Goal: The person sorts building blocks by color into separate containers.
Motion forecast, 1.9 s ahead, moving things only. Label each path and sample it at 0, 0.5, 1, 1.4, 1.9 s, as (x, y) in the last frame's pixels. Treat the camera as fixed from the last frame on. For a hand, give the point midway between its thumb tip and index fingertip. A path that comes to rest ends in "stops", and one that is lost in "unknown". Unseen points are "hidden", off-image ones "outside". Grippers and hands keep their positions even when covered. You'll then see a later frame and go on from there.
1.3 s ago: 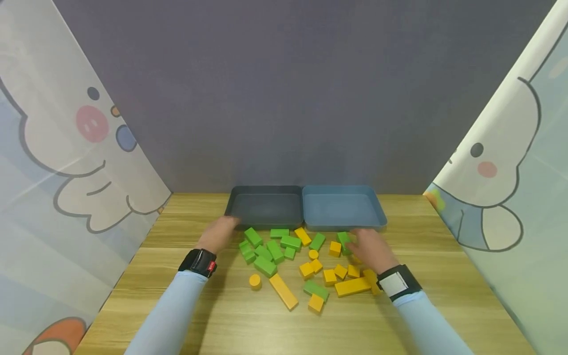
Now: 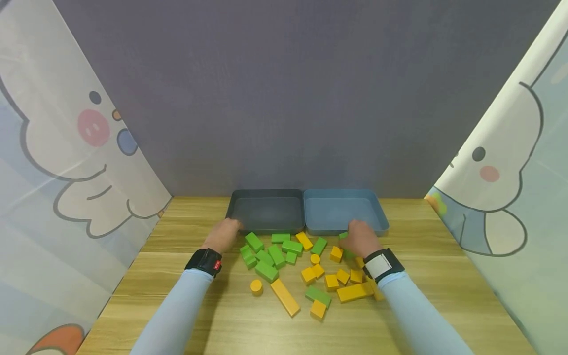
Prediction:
green rectangular block: (344, 238) (309, 210) (275, 202) (273, 208) (273, 209)
right hand: (347, 244) (309, 220) (272, 210) stops

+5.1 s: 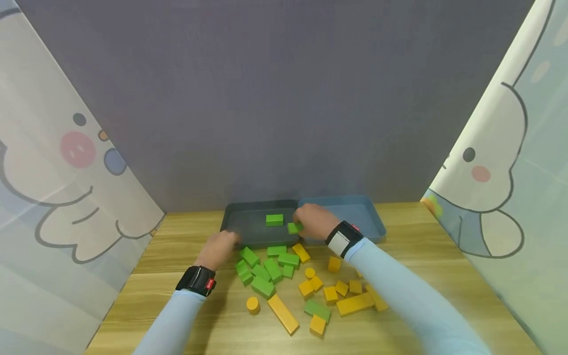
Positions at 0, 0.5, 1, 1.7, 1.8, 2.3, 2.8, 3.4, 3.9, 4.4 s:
green rectangular block: (296, 228) (279, 224) (276, 231) (278, 231) stops
right hand: (297, 235) (283, 231) (278, 237) (284, 233) (283, 231) (290, 231) (311, 294) (313, 318) stops

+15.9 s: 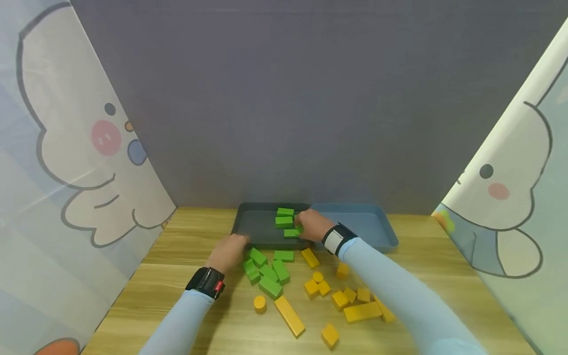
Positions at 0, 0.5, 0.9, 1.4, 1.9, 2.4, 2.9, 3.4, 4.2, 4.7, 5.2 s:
small green block: (300, 229) (299, 235) (301, 237) stops
green rectangular block: (281, 271) (281, 271) (281, 271) (281, 271) (281, 271) (281, 271) (281, 271) (281, 271) (277, 271) (279, 270) (280, 227)
right hand: (296, 235) (299, 238) (302, 239) (302, 241) (302, 240) (304, 241) (300, 252) (285, 277) (276, 279) (278, 276) (275, 238)

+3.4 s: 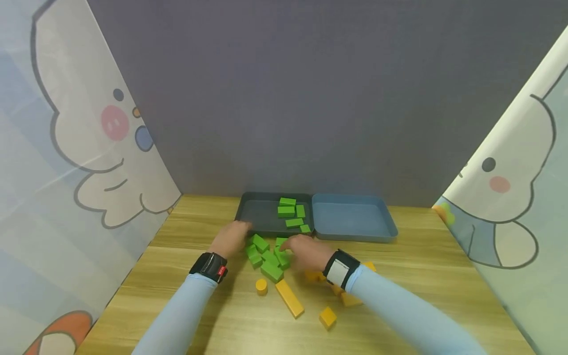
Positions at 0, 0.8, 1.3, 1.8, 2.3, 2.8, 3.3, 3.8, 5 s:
green rectangular block: (281, 256) (278, 258) (280, 256) (282, 216) (274, 205) stops
right hand: (286, 263) (277, 265) (279, 262) (277, 226) (271, 210) (267, 209) (268, 210) (270, 209) (286, 248)

